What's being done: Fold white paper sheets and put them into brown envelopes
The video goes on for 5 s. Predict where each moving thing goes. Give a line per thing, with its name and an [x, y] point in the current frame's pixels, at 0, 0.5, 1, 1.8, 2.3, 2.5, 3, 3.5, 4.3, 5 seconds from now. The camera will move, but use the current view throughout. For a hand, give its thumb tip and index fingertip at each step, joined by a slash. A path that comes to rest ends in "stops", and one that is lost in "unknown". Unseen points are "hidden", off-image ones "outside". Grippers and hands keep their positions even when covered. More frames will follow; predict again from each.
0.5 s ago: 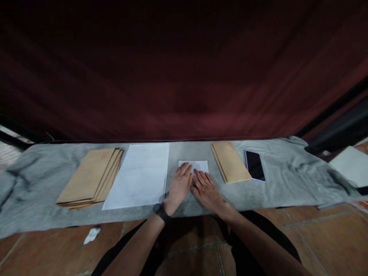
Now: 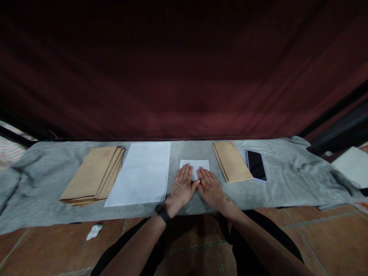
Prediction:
folded white paper: [194, 169] [196, 170] [195, 167] [195, 169] [195, 169] [195, 168] [196, 168] [195, 158] [201, 177] [196, 178]
left hand: [197, 182]/[192, 168] [187, 179]/[183, 167] [193, 177]/[194, 165] [186, 175]/[182, 164] [185, 175]/[181, 164] [185, 175]/[181, 164] [185, 174]/[183, 164] [184, 166]/[183, 161] [193, 181]/[196, 172] [194, 181]/[193, 167]
right hand: [199, 184]/[198, 172] [203, 183]/[206, 171] [195, 173]/[194, 165] [202, 175]/[207, 163] [203, 168]/[202, 159] [203, 167]/[200, 159] [202, 167]/[202, 160] [208, 159]/[208, 160] [205, 170]/[201, 163] [194, 175]/[191, 166]

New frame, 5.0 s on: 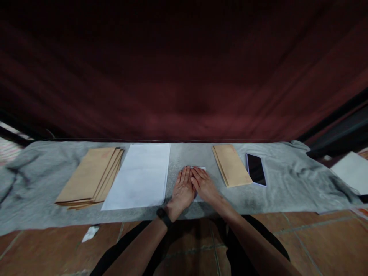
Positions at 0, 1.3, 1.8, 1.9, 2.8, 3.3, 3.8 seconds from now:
folded white paper: [196, 184] [194, 186] [194, 187] [195, 187] [193, 198] stops
brown envelope: [87, 174] [87, 174] [86, 174] [90, 172] [177, 166] [183, 157] [172, 183]
left hand: [193, 184]/[193, 171] [162, 175]/[153, 164] [94, 179]/[67, 185] [93, 182]/[68, 188] [185, 184]/[182, 179] [191, 179]/[189, 188] [191, 201]/[192, 171]
right hand: [193, 179]/[191, 170] [199, 185]/[201, 171] [199, 186]/[201, 171] [199, 186]/[201, 171] [198, 175]/[194, 172] [202, 173]/[201, 167] [196, 182]/[191, 177]

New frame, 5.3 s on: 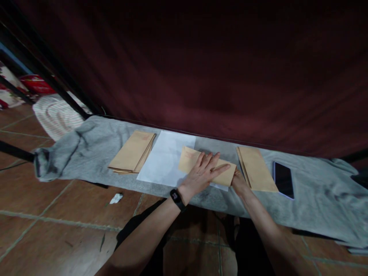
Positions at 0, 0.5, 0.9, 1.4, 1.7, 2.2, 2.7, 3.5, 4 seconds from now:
folded white paper: [219, 186] [220, 183] [221, 180] [222, 178] [219, 173] [220, 171] [225, 172] [228, 183] [228, 180]
brown envelope: [207, 166] [206, 167] [205, 169] [193, 167] [186, 166] [184, 166] [182, 164] [187, 165] [190, 167]
left hand: [209, 177]/[229, 164] [209, 179]/[228, 165] [210, 182]/[227, 165] [203, 179]/[211, 154] [196, 180]/[205, 154] [193, 181]/[201, 154] [192, 179]/[200, 152] [193, 177]/[207, 159] [195, 179]/[210, 159]
right hand: [221, 171]/[219, 169] [221, 172]/[219, 170] [223, 170]/[220, 168] [228, 167]/[227, 167] [224, 175]/[232, 174] [225, 172]/[228, 172] [232, 169]/[228, 166] [229, 177]/[224, 178] [231, 167]/[229, 169]

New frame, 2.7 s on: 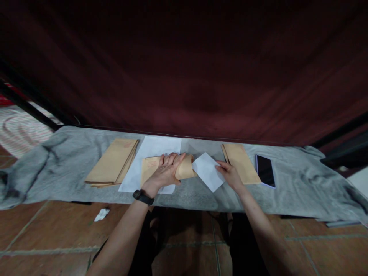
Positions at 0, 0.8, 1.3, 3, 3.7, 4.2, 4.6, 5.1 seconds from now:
folded white paper: [209, 172] [212, 182] [212, 179] [204, 174] hidden hidden hidden hidden
brown envelope: [167, 169] [172, 169] [176, 170] [179, 172] [179, 173] [179, 173] [180, 173] [184, 169]
left hand: [179, 182]/[184, 154] [180, 181]/[192, 160] [182, 182]/[194, 161] [188, 190]/[197, 162] [189, 192]/[197, 162] [190, 191]/[197, 163] [190, 190]/[197, 165] [189, 185]/[195, 163]
right hand: [216, 167]/[213, 165] [215, 176]/[211, 177] [215, 166]/[214, 168] [202, 172]/[201, 176] [201, 175]/[199, 178] [201, 176]/[200, 175] [202, 176]/[203, 165] [204, 174]/[202, 170]

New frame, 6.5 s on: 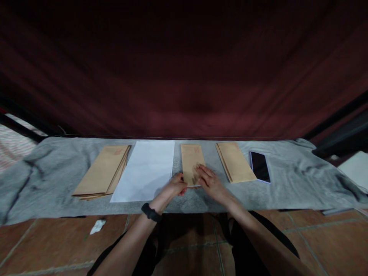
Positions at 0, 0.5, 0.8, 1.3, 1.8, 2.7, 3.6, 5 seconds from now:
brown envelope: [193, 164] [193, 165] [193, 166] [194, 165] [193, 163] [194, 164] [194, 165] [202, 154]
left hand: [186, 185]/[188, 182] [200, 165]/[202, 158] [198, 158]/[200, 151] [198, 172]/[200, 164] [194, 186]/[200, 177] [191, 198]/[196, 183] [188, 191]/[187, 178] [204, 172]/[202, 173]
right hand: [200, 180]/[196, 170] [196, 186]/[195, 176] [195, 191]/[193, 176] [203, 193]/[197, 180] [201, 186]/[196, 180] [196, 200]/[194, 184] [200, 199]/[200, 182] [216, 172]/[216, 177]

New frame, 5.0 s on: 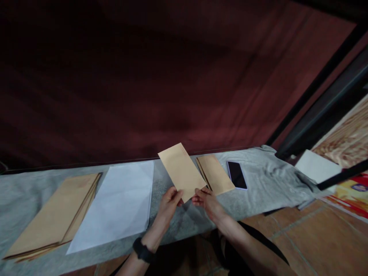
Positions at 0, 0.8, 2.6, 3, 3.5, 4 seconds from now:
brown envelope: [182, 172] [214, 174] stops
white paper sheet: [120, 202] [120, 202] [152, 211] [182, 194] [185, 193] [180, 196]
left hand: [184, 192]/[183, 192] [160, 196]/[160, 191] [133, 199]/[130, 190] [161, 192]/[165, 187] [150, 199]/[158, 188] [147, 201]/[154, 190]
right hand: [195, 189]/[197, 194] [219, 187]/[216, 194] [172, 205]/[172, 205] [190, 191]/[190, 188] [195, 188]/[195, 182] [193, 188]/[194, 185]

